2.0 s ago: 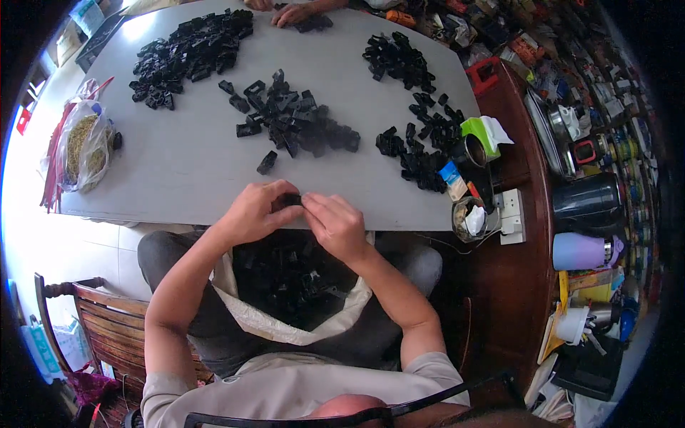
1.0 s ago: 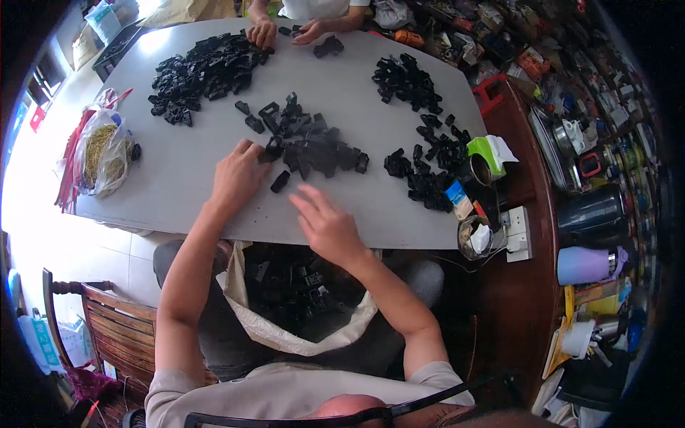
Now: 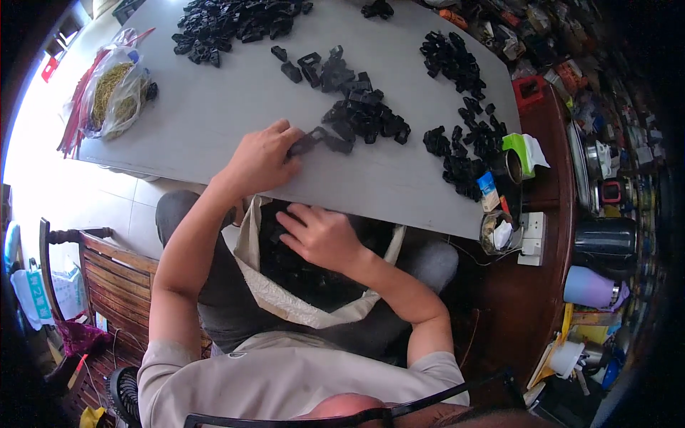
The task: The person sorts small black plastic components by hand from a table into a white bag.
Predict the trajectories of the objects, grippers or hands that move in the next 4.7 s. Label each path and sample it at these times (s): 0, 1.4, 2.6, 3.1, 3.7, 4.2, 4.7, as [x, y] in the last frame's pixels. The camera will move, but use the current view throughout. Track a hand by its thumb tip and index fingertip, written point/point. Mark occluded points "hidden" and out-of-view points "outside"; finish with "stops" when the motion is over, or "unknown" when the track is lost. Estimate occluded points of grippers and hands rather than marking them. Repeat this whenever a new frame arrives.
small black plastic component: [299, 148] [341, 180] [342, 179] [338, 186] [335, 191] [343, 198] [341, 208]
left hand: [290, 162]/[297, 138] [334, 193]/[339, 175] [334, 194]/[339, 177] [335, 197]/[339, 185] [331, 197]/[335, 187] [329, 202]/[335, 197] [328, 206]/[326, 199]
right hand: [290, 234]/[286, 217] [351, 185]/[353, 171] [345, 191]/[350, 169] [342, 194]/[344, 180] [337, 198]/[345, 194] [335, 203]/[342, 194] [341, 213]/[346, 204]

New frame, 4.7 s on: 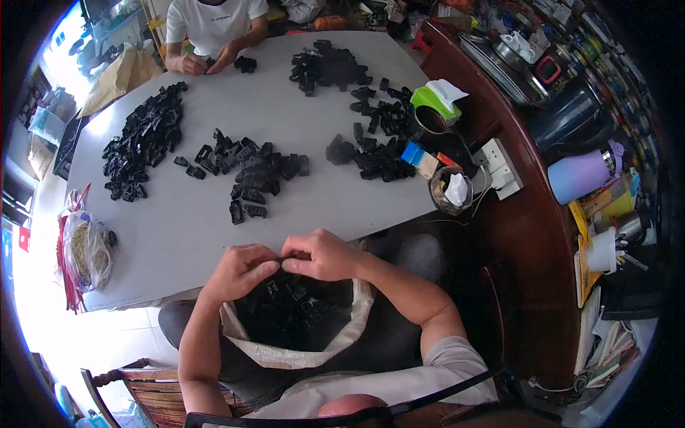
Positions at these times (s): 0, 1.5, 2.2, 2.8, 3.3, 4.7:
small black plastic component: [237, 212] [274, 235] [271, 242] [270, 243] [271, 246] [330, 192]
small black plastic component: [255, 211] [255, 211] [255, 211] [255, 211] [255, 211] [261, 227]
left hand: [273, 263]/[272, 257] [271, 249]/[268, 228] [275, 253]/[275, 237] [274, 252]/[276, 241] [267, 247]/[273, 237] [261, 239]/[254, 226]
right hand: [284, 264]/[287, 253] [289, 239]/[285, 223] [283, 248]/[282, 236] [283, 248]/[281, 237] [278, 251]/[277, 241] [332, 198]/[334, 184]

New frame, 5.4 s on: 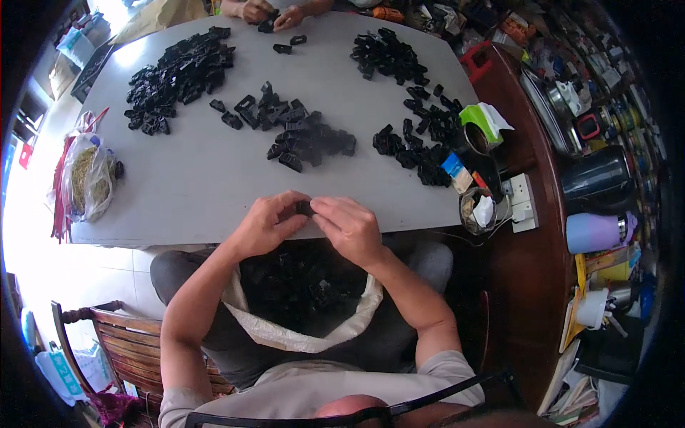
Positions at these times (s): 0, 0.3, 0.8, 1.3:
small black plastic component: [304, 208] [302, 206] [309, 211] [388, 146]
left hand: [303, 221]/[307, 201] [305, 217]/[309, 204] [310, 218]/[315, 203] [290, 179]/[293, 159]
right hand: [317, 219]/[315, 204] [313, 221]/[312, 205] [320, 215]/[322, 208] [373, 162]/[379, 151]

